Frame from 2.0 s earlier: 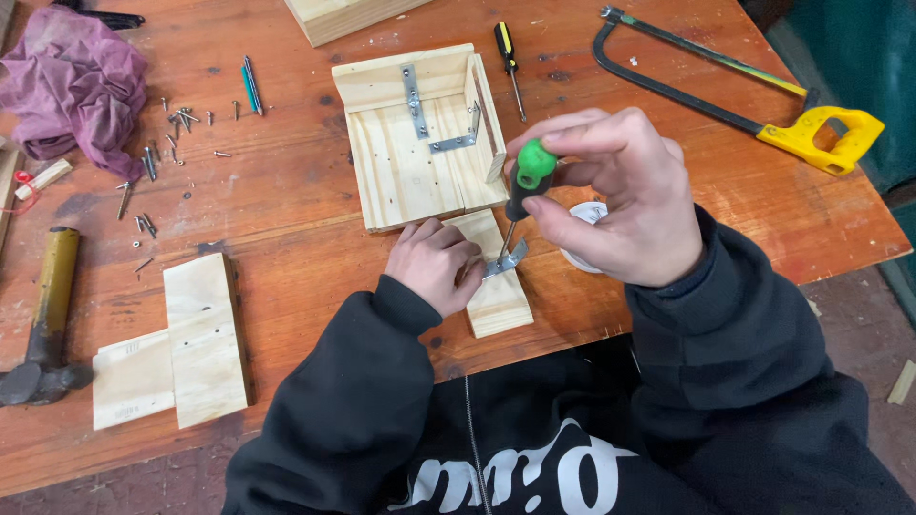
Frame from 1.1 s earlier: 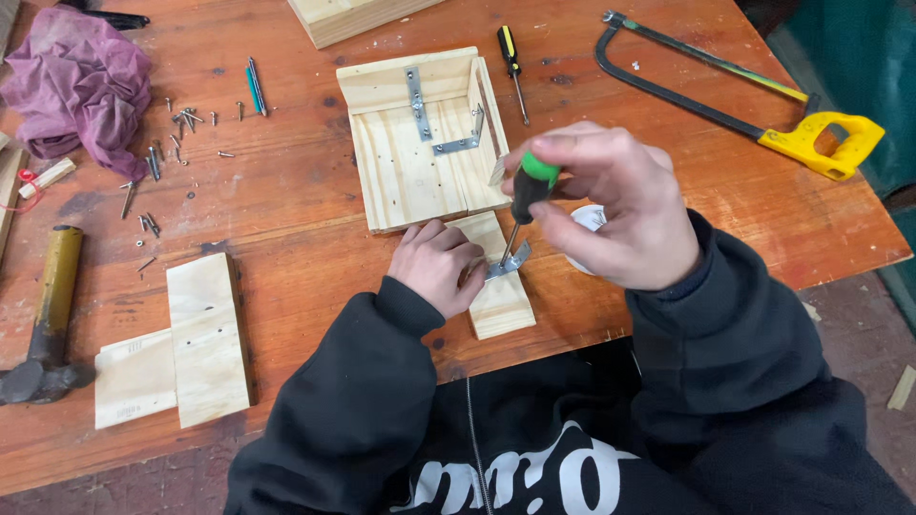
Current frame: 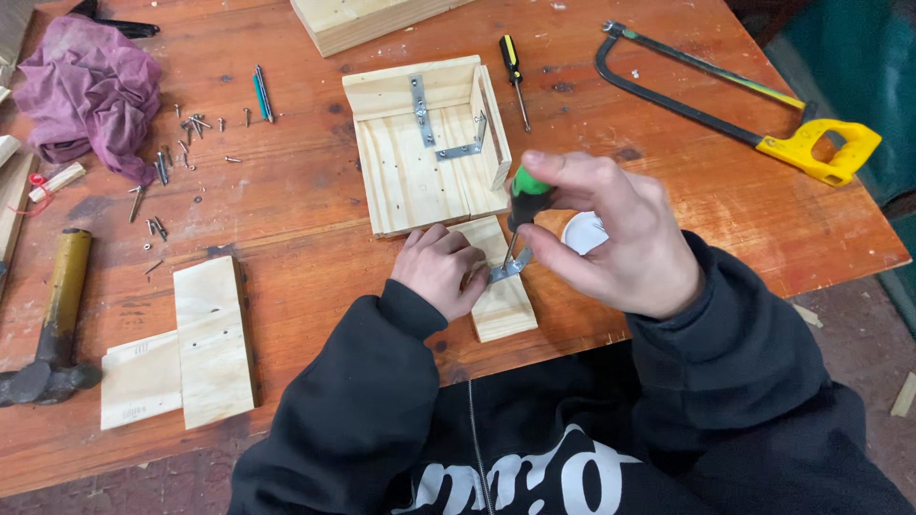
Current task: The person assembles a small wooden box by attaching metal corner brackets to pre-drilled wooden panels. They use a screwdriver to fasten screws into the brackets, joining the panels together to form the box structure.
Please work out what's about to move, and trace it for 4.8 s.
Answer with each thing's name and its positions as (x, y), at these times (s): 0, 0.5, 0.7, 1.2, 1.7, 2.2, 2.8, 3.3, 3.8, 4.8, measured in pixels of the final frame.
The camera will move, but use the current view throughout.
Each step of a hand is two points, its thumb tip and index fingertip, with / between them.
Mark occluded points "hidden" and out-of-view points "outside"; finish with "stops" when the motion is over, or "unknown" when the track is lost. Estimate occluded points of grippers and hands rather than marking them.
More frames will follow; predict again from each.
green and black screwdriver: (522, 210) (521, 212) (527, 198) (557, 200) (584, 206) (555, 255) (535, 256) stops
small wooden panel with metal bracket: (495, 283) (495, 283) (496, 283) (495, 281) (493, 281) (494, 281) (495, 279) (494, 278) (481, 272) (482, 231)
left hand: (483, 267)/(480, 265) (482, 267)/(479, 268) (485, 271)/(477, 268) (481, 266)/(478, 264) (479, 279)/(476, 264) (504, 320)/(486, 262) (473, 288)/(475, 263) (486, 277)/(455, 285) (483, 275)/(450, 265) (471, 256)/(454, 229)
right hand: (519, 228)/(529, 158) (514, 223)/(523, 171) (509, 199)/(535, 148) (547, 198)/(580, 141) (588, 221)/(635, 222) (558, 281)/(574, 277) (550, 294)/(564, 290) (514, 330)/(517, 309) (501, 352)/(492, 330) (607, 241)/(612, 232)

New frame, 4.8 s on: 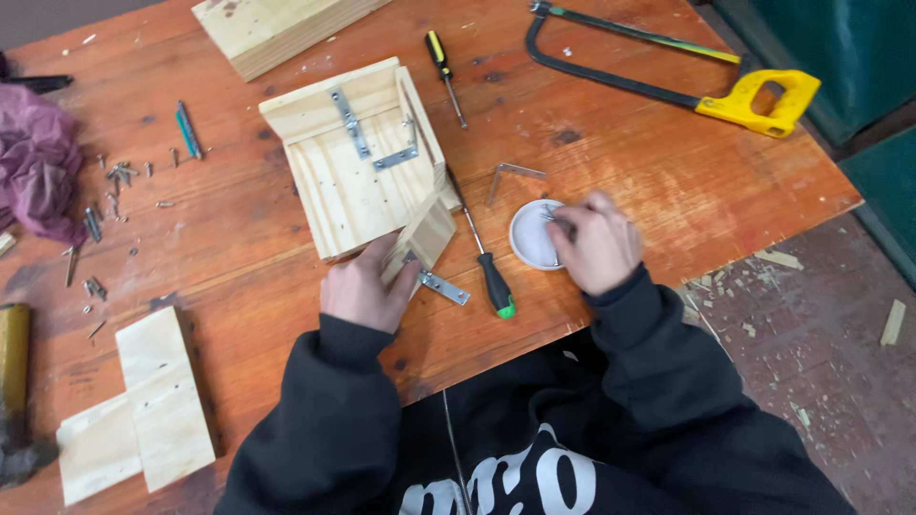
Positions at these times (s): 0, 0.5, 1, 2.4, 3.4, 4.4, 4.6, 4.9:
green and black screwdriver: (482, 253) (482, 253) (482, 253) (482, 253) (547, 267) (487, 277) (481, 274) (479, 275)
small wooden panel with metal bracket: (422, 239) (422, 238) (423, 229) (420, 235) (375, 220) (356, 215) stops
small metal screw: hidden hidden (410, 259) (413, 261) (375, 245) (361, 243) stops
left hand: (414, 266)/(395, 240) (415, 262)/(393, 239) (413, 266)/(399, 237) (412, 268)/(396, 242) (373, 251)/(353, 224) (358, 255)/(337, 225) stops
right hand: (554, 227)/(558, 217) (500, 253)/(498, 251) (423, 259)/(418, 262) (449, 265)/(461, 254) (555, 279)/(548, 253) (506, 281)/(492, 271) stops

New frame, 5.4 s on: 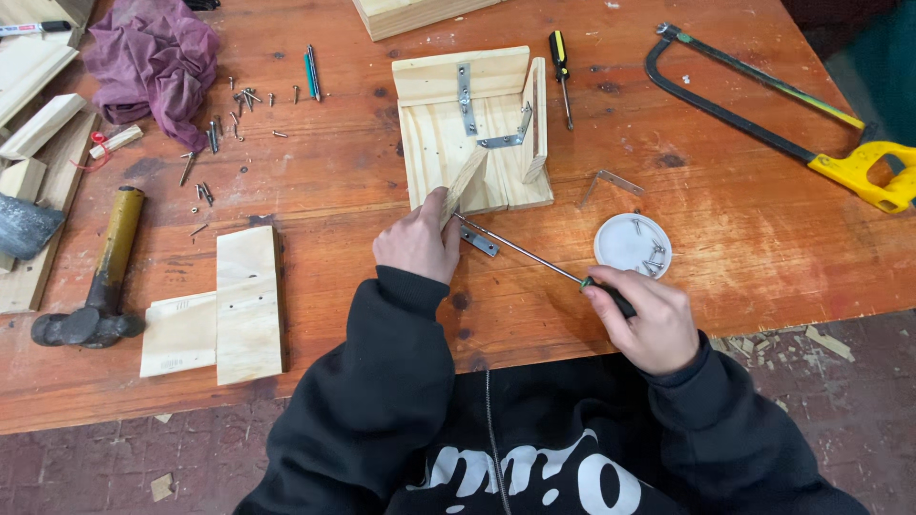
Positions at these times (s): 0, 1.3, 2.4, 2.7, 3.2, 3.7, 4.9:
green and black screwdriver: (565, 275) (564, 274) (547, 284) (545, 279) (541, 285) (550, 283) (543, 268)
right hand: (592, 286)/(585, 273) (580, 291)/(589, 278) (574, 303)/(559, 290) (562, 301)/(559, 290) (562, 304)/(544, 281) (566, 301)/(547, 279) (563, 297)/(553, 282)

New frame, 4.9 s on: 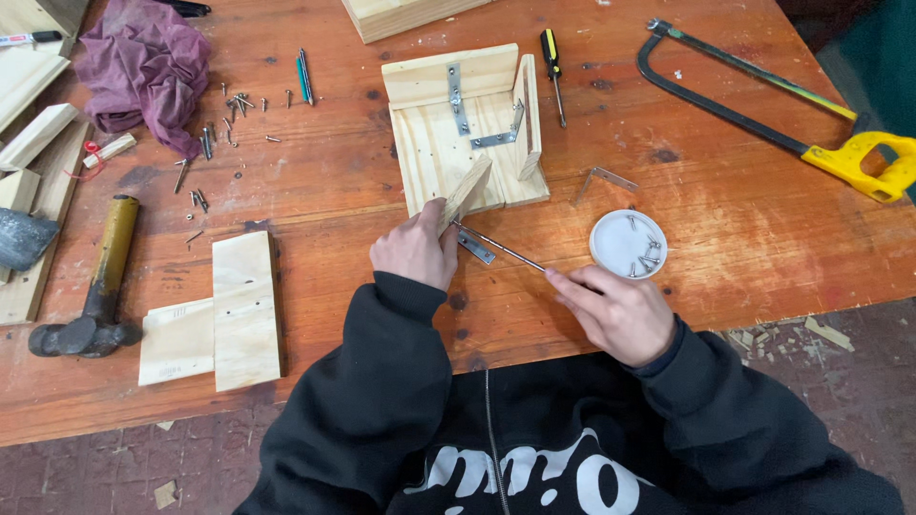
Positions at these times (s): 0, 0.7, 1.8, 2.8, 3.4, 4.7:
green and black screwdriver: (538, 267) (538, 271) (623, 262) (590, 208) (575, 203) (575, 203)
small wooden panel with metal bracket: (465, 193) (464, 194) (464, 195) (475, 198) (448, 186) (399, 182)
small metal screw: (455, 223) (455, 221) (455, 220) (467, 223) (440, 212) (389, 187)
left hand: (451, 235)/(440, 209) (450, 235)/(437, 212) (453, 231)/(439, 206) (463, 235)/(450, 207) (438, 223)/(422, 196) (391, 193)/(386, 174)
right hand: (560, 296)/(549, 281) (559, 293)/(536, 273) (620, 293)/(597, 247) (567, 239)/(574, 229) (523, 244)/(531, 206) (498, 262)/(507, 250)

